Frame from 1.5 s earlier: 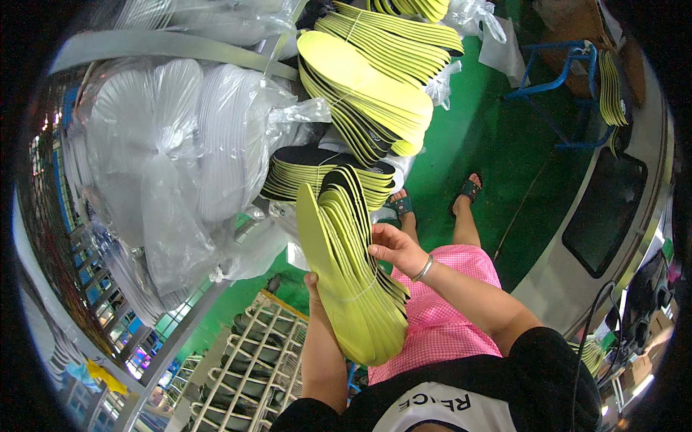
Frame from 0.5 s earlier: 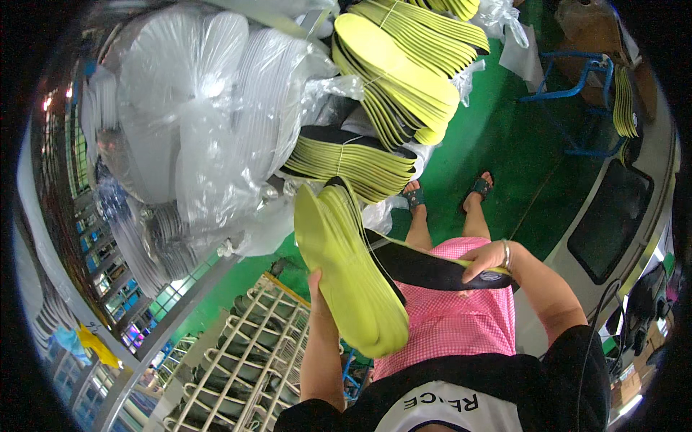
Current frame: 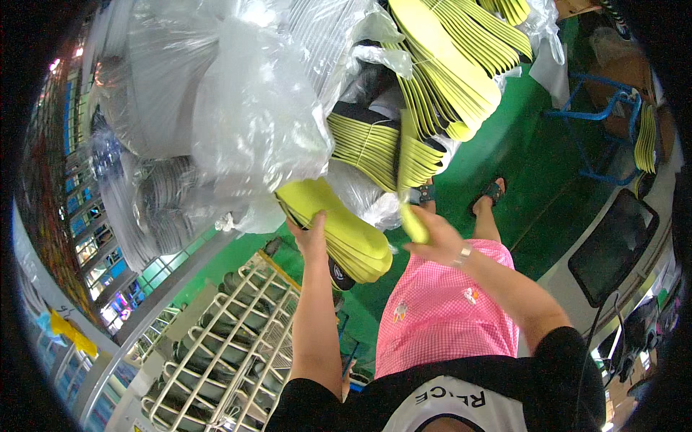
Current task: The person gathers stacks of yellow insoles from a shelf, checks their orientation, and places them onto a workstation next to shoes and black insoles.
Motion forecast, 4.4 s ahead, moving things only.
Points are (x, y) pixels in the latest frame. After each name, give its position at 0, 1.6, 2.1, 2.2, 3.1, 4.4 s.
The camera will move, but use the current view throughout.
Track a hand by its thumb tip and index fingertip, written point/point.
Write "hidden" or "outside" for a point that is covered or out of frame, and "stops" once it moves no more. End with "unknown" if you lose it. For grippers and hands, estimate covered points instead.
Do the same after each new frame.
black and yellow insole: (409, 184) (585, 240) (635, 354) (641, 353) (630, 365) (634, 309)
black and yellow insole: hidden (563, 218) (665, 301) (664, 308) hidden hidden
left hand: (319, 214)/(290, 216) (570, 259)/(561, 243) unknown
right hand: (408, 252)/(409, 210) (547, 322)/(541, 281) (623, 373)/(629, 357) (622, 378)/(630, 362) (631, 379)/(627, 383) (635, 321)/(631, 319)

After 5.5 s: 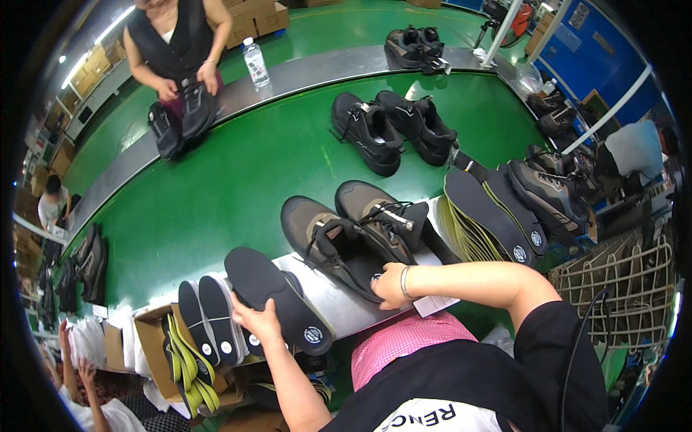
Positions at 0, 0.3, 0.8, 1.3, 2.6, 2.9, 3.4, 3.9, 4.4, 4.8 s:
black and yellow insole: (365, 270) (369, 272) (376, 276) (384, 279) (384, 279) hidden hidden hidden hidden hidden
black and yellow insole: (276, 299) (267, 294) (485, 253) (419, 237) (422, 248) hidden hidden hidden (249, 191) (224, 193)
brown and black sneaker: (333, 246) (333, 246) (333, 246) (333, 246) (333, 246) (333, 246) (333, 246) (333, 241) (193, 199) (181, 216)
brown and black sneaker: (391, 221) (391, 221) (397, 228) (396, 231) (394, 237) (403, 225) (396, 217) (387, 217) (236, 179) (219, 191)
black sneaker: (365, 132) (365, 132) (365, 132) (365, 132) (365, 132) (365, 132) (365, 132) (365, 132) (365, 132) (338, 144)
black sneaker: (417, 126) (417, 126) (417, 126) (417, 126) (417, 126) (417, 126) (417, 126) (417, 126) (383, 116) (384, 125)
left hand: (267, 300)/(227, 293) (258, 299)/(241, 274) (420, 247)/(403, 210) (395, 205)/(390, 202) (393, 206)/(388, 203) (403, 208)/(398, 203) (418, 232)/(397, 210) (385, 255)/(366, 230) (224, 188)/(206, 181) (208, 213)/(186, 198)
right hand: (384, 306)/(388, 292) (362, 314)/(360, 285) (492, 263)/(497, 272) (411, 257)/(418, 253) (429, 264)/(430, 261) (450, 275)/(451, 272) (441, 278)/(430, 272) (414, 284)/(404, 273) (391, 154)/(386, 143) (373, 171)/(369, 154)

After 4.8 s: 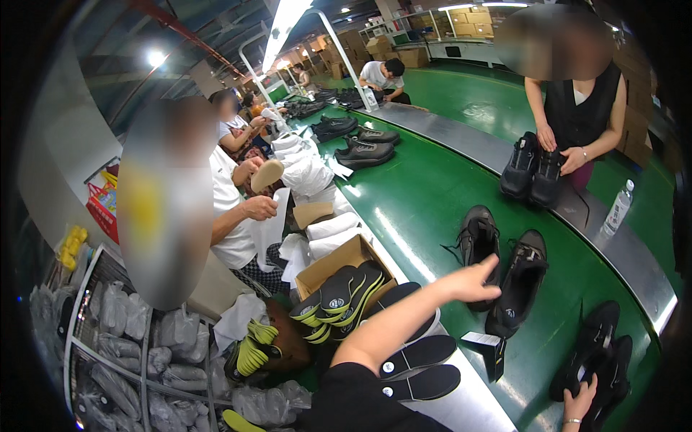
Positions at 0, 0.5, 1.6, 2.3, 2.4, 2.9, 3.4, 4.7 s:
black sneaker: (586, 348) (592, 356) (495, 417) (498, 420) (495, 421) (493, 414) (493, 423) (511, 408)
black sneaker: (611, 378) (615, 375) outside outside outside outside outside outside
left hand: (495, 293)/(496, 257) (354, 215)/(337, 199) outside/(482, 408) outside/(520, 413) outside/(515, 420) (510, 413)/(522, 392) (508, 418)/(519, 397) outside
right hand: (568, 397)/(582, 385) (583, 402)/(599, 391) outside outside/(509, 425) outside/(507, 426) (520, 411)/(515, 421) (520, 417)/(512, 420) outside

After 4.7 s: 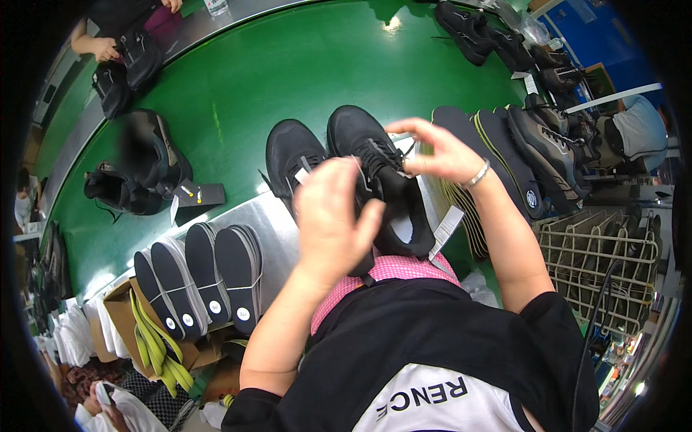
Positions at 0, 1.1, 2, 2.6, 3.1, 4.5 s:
black sneaker: (381, 178) (400, 181) (434, 323) hidden hidden hidden
left hand: (374, 209)/(357, 161) (393, 197)/(379, 161) (424, 368)/(423, 367) (469, 364)/(472, 359) (429, 389)/(431, 379) (477, 359)/(494, 348)
right hand: (401, 171)/(390, 133) (409, 168)/(405, 160) (426, 348)/(415, 353) (431, 364)/(422, 367) (423, 378)/(408, 388) (441, 348)/(433, 357)

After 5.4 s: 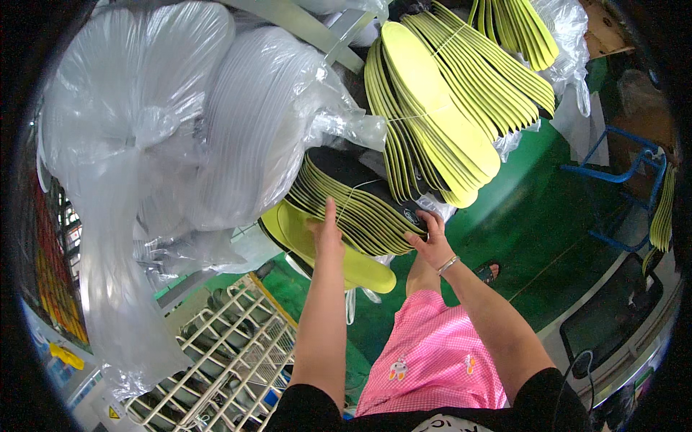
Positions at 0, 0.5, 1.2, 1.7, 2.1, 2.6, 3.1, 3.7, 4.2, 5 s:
tied bundle of yellow insoles: (308, 246) (308, 246) (308, 246) (321, 241) (326, 239) (316, 287) (339, 324) (405, 338) (314, 300) (331, 255)
tied bundle of yellow insoles: (430, 113) (430, 113) (430, 113) (430, 113) (430, 113) (430, 113) (430, 113) (430, 113) (430, 113) (416, 109)
left hand: (331, 204)/(313, 207) (308, 223)/(323, 210) (324, 216)/(338, 216) (324, 236)/(303, 236) (314, 233)/(286, 256) (299, 296)/(306, 286) (312, 360)/(334, 335) (376, 385)/(417, 346) (306, 305)/(279, 300) (325, 253)/(295, 248)
right hand: (406, 239)/(414, 219) (395, 286)/(396, 262) (408, 257)/(413, 228) (466, 278)/(472, 262) (473, 295)/(476, 283) (471, 299)/(475, 288) (424, 339)/(420, 309) (461, 374)/(455, 322) (459, 295)/(463, 278) (421, 163)/(414, 127)

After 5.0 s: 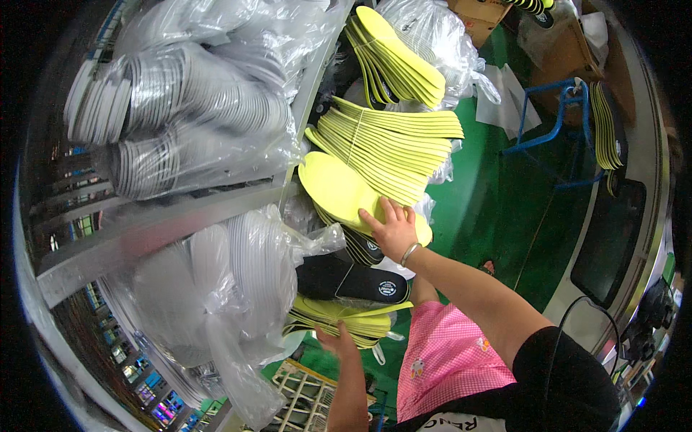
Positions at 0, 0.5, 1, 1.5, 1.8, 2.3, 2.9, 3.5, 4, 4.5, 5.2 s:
tied bundle of yellow insoles: (357, 203) (361, 202) (376, 203) (377, 194) stops
tied bundle of yellow insoles: (389, 146) (389, 146) (389, 146) (398, 133) (398, 131) (403, 145) (385, 159) (383, 165) (372, 151) (367, 145) (373, 142)
left hand: (341, 322)/(316, 326) (370, 236)/(340, 234) (395, 212)/(361, 215) (452, 150)/(426, 146) (473, 129)/(450, 124) (391, 68)/(348, 79) (356, 156)/(323, 165) (317, 146)/(319, 166) (327, 140)/(326, 148) (372, 143)/(335, 146) (376, 143)/(337, 147)
right hand: (378, 233)/(362, 211) (406, 239)/(400, 212) (497, 236)/(496, 219) (564, 203)/(560, 195) (604, 181)/(604, 176) (531, 227)/(529, 225) (482, 154)/(479, 136) (433, 149)/(424, 130) (436, 176)/(421, 149) (420, 157)/(404, 142) (428, 152)/(416, 130)

